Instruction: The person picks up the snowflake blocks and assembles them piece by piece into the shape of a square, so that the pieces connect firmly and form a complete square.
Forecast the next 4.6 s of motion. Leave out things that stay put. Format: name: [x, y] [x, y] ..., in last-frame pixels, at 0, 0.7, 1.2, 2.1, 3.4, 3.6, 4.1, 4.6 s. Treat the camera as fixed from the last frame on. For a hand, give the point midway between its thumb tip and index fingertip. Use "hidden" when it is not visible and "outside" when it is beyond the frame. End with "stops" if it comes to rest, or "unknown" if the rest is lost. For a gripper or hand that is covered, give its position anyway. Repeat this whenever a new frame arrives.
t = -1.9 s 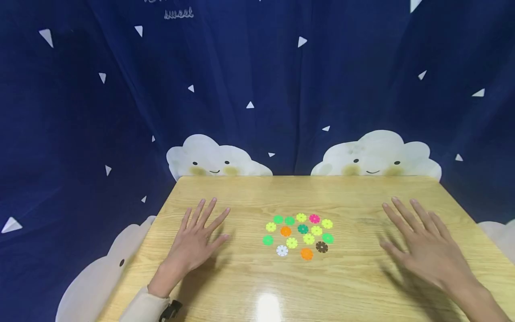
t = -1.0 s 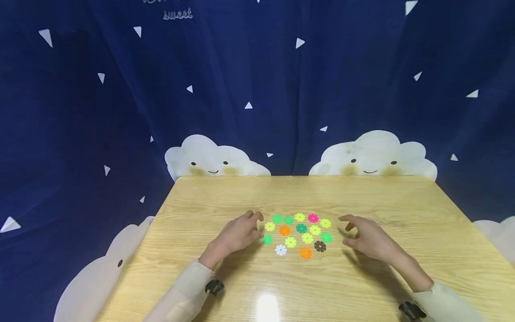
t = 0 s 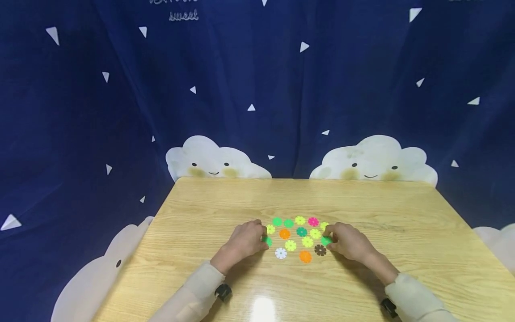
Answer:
light green snowflake block: [268, 242] [266, 240] [274, 236] [285, 228] [296, 237] stops
light green snowflake block: [326, 241] [331, 239] [329, 239] [316, 230] [308, 232] stops
left hand: [269, 243] [269, 245] [276, 239] [287, 230] [296, 242] stops
right hand: [327, 245] [332, 244] [333, 243] [321, 227] [314, 227] [313, 229] [314, 234] [310, 233]

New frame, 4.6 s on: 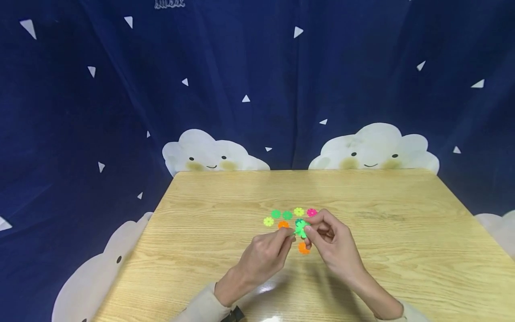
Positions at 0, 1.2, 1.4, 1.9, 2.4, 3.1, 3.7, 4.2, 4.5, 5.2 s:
light green snowflake block: [294, 234] [283, 240] [280, 237] [277, 240] [268, 235] [264, 236] [266, 235] [269, 236] [271, 235] [274, 232]
light green snowflake block: [302, 229] [293, 234] [292, 235] [288, 237] [279, 232] [275, 232] [277, 232] [280, 232] [281, 232] [284, 229]
left hand: [295, 237] [295, 236] [294, 235] [291, 238] [282, 232] [279, 233] [281, 232] [284, 233] [285, 233] [288, 230]
right hand: [307, 228] [297, 232] [297, 232] [295, 233] [316, 210] [319, 231] [318, 239] [320, 240] [324, 243] [320, 237]

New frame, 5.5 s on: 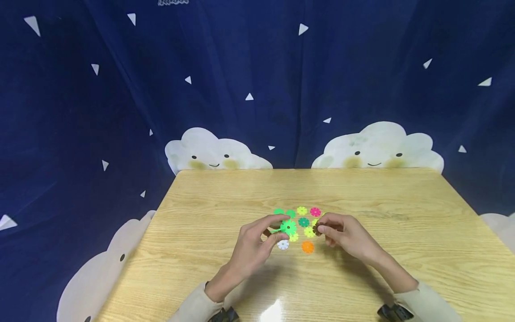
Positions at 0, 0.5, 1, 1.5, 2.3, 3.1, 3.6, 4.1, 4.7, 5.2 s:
brown snowflake block: [319, 229] [315, 225] [309, 225] [307, 226] [306, 229] [306, 228] [306, 228] [306, 228] [300, 227] [297, 230]
left hand: [291, 228] [292, 229] [292, 230] [294, 231] stops
right hand: [319, 231] [317, 222] [316, 222] [313, 225] [312, 228] [313, 227] [313, 228] [312, 229] [305, 228] [302, 232]

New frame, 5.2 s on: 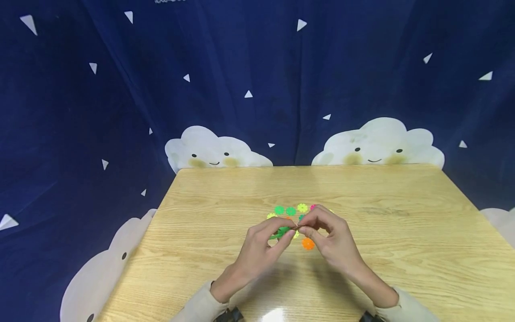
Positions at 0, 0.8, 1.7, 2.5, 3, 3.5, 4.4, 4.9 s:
orange snowflake block: [308, 243] [308, 243] [308, 243] [307, 241] [311, 243] [310, 245] [304, 240] [305, 233]
right hand: [301, 229] [309, 215] [306, 230] [308, 242] [309, 243] [312, 245] [308, 241] [308, 234]

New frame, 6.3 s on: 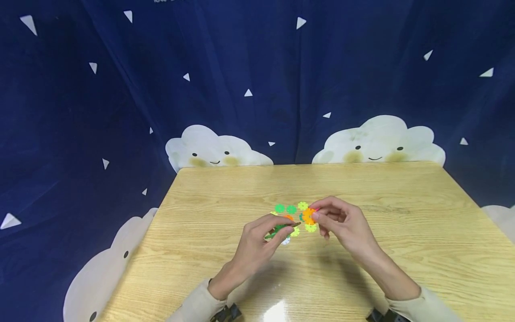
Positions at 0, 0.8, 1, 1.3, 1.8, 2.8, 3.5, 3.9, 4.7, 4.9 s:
light green snowflake block: [270, 235] [272, 235] [273, 235] [273, 236] [275, 239] hidden [291, 268] [289, 266] stops
light green snowflake block: [279, 229] [280, 230] [280, 231] [282, 230] [283, 234] [283, 241] [294, 254] [291, 254] [287, 251] [287, 251]
brown snowflake block: [295, 224] [295, 226] [295, 226] [294, 225] [295, 228] [290, 232] [295, 243] [292, 242] [287, 240] [287, 239]
orange snowflake block: [310, 216] [304, 223] [304, 224] [303, 224] [303, 223] [299, 227] [298, 232] [294, 229] [288, 227] [288, 227]
right hand: [313, 213] [309, 221] [309, 222] [308, 221] [308, 220] [303, 223] [301, 222] [314, 208] [311, 227] [312, 227]

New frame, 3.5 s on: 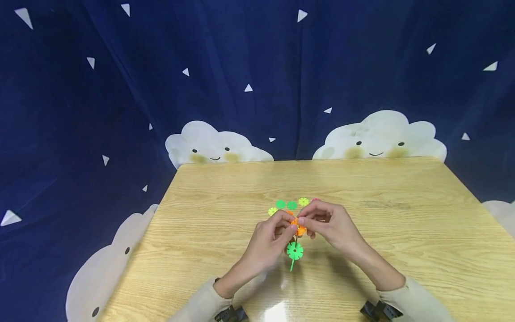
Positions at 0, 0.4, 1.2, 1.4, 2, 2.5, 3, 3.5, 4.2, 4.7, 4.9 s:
light green snowflake block: [292, 264] [290, 263] [286, 260] [286, 261] [287, 261] [287, 261] [289, 261] [288, 260] [285, 254] stops
light green snowflake block: [295, 250] [292, 250] [288, 247] [288, 247] [288, 248] [288, 248] [290, 247] [289, 246] [285, 240] stops
brown snowflake block: [296, 239] [293, 238] [288, 236] [288, 236] [289, 236] [289, 236] [290, 236] [289, 236] [285, 229] stops
orange snowflake block: [299, 228] [295, 226] [289, 223] [289, 223] [290, 224] [290, 224] [291, 224] [290, 223] [285, 216] stops
yellow snowflake block: hidden [312, 223] [312, 223] [312, 223] [310, 225] [312, 227] [310, 234] [305, 232] [305, 219] [301, 216] [301, 215]
left hand: [298, 225] [294, 225] [289, 223] [289, 223] [290, 224] [290, 223] [291, 223] [290, 223] [285, 216] stops
right hand: [302, 219] [315, 205] [312, 223] [312, 223] [310, 225] [312, 229] [314, 232] [310, 229] [312, 218] [310, 215] [309, 215]

